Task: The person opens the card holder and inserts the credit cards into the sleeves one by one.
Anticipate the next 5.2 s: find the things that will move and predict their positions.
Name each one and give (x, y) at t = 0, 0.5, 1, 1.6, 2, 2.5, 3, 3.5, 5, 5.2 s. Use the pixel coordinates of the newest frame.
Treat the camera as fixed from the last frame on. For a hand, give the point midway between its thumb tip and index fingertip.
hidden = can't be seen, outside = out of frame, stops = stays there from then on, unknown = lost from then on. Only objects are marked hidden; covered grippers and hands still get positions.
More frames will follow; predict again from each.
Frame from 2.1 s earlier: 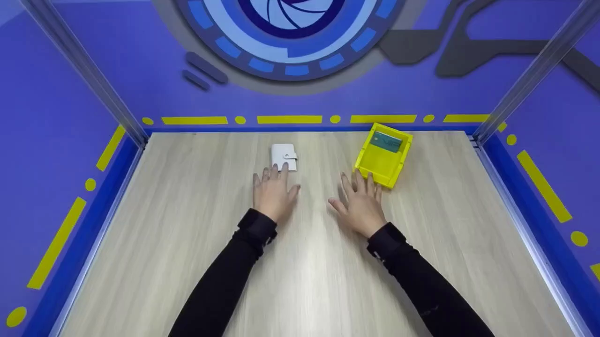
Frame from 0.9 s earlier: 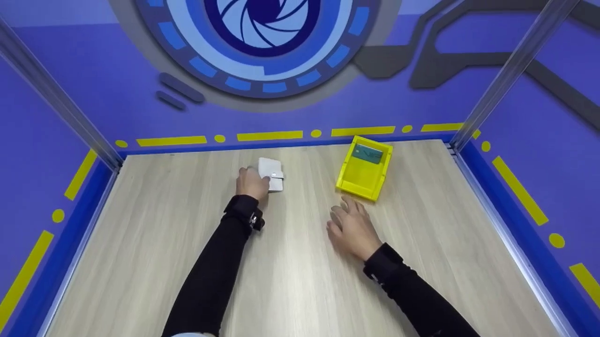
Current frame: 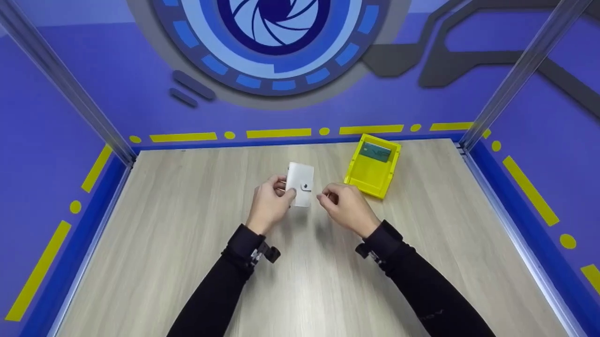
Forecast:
white card holder: (300, 184) (307, 205) (310, 208) (311, 209) (310, 208) (309, 211) (311, 215) (315, 214) (316, 219) (315, 221)
left hand: (295, 188) (306, 213) (313, 216) (311, 218) (305, 214) (301, 213) (305, 216) (309, 210) (303, 215) (304, 215)
right hand: (324, 203) (317, 213) (323, 214) (326, 213) (332, 205) (325, 212) (325, 216) (328, 212) (332, 217) (334, 217)

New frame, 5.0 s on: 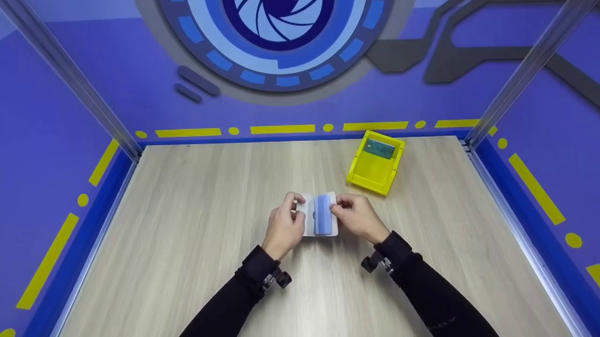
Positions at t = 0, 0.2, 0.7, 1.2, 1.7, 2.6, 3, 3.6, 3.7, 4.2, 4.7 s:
left hand: (306, 210) (307, 211) (298, 221) stops
right hand: (334, 213) (337, 213) (343, 221) (344, 220) (337, 209) (337, 214) (324, 207) (308, 213) (306, 213) (315, 198) (367, 158)

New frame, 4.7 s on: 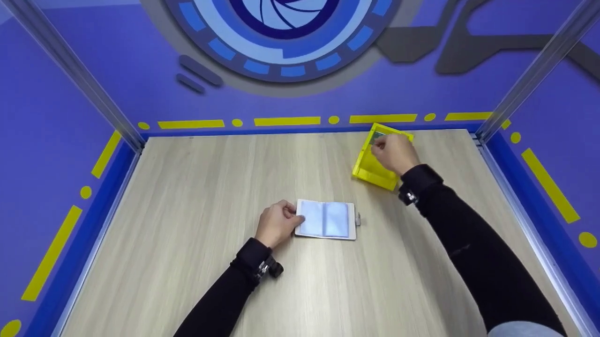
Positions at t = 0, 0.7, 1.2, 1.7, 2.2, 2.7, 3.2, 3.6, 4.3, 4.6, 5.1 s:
teal credit card: (379, 139) (379, 139) (379, 139) (384, 141) (385, 139) (387, 137) (388, 131) (359, 143) (335, 197) (332, 208) (333, 213)
right hand: (374, 152) (407, 143) (405, 142) (405, 142) (407, 142) (408, 139) (405, 141) (377, 154) (354, 208) (352, 219) (355, 223)

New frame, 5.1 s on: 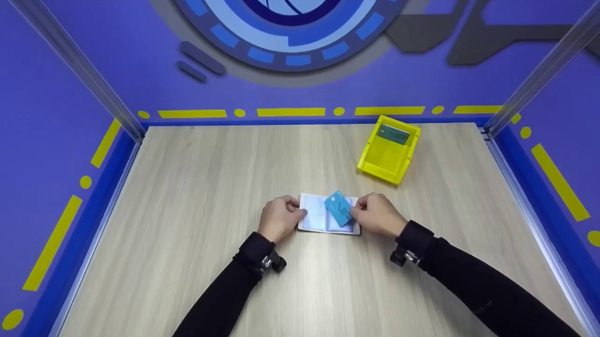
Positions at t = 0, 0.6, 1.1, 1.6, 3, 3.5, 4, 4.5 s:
teal credit card: (338, 208) (337, 208) (333, 209) (328, 210) (316, 210) stops
right hand: (359, 218) (358, 218) (354, 223) (349, 224) (332, 225) (333, 220) (351, 195) (349, 201)

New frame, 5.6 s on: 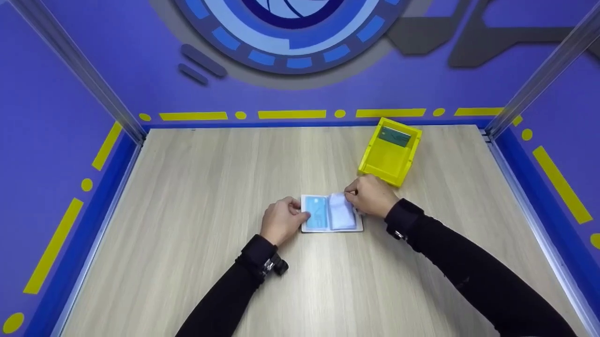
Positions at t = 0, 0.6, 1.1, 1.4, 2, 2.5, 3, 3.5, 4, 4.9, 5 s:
right hand: (348, 198) (345, 199) (325, 199) (319, 204) (323, 198) (345, 183) (400, 145) (416, 140) (415, 134) stops

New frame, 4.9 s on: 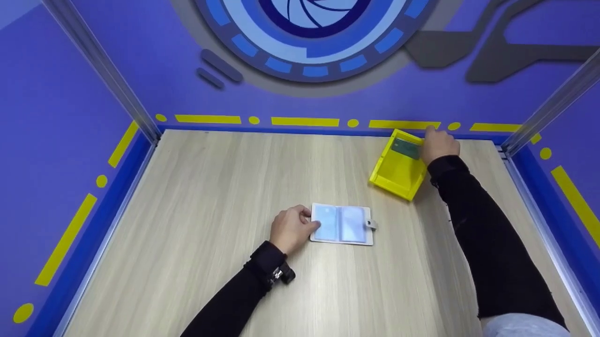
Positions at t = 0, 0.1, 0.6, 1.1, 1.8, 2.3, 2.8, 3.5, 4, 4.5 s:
teal credit card: (407, 148) (406, 148) (409, 146) (411, 139) (375, 170) (353, 211) (351, 219) (346, 220) (341, 220) (336, 222)
right hand: (429, 144) (429, 144) (430, 147) (428, 148) (390, 184) (369, 224) (368, 233) (364, 236) (359, 235) (354, 236)

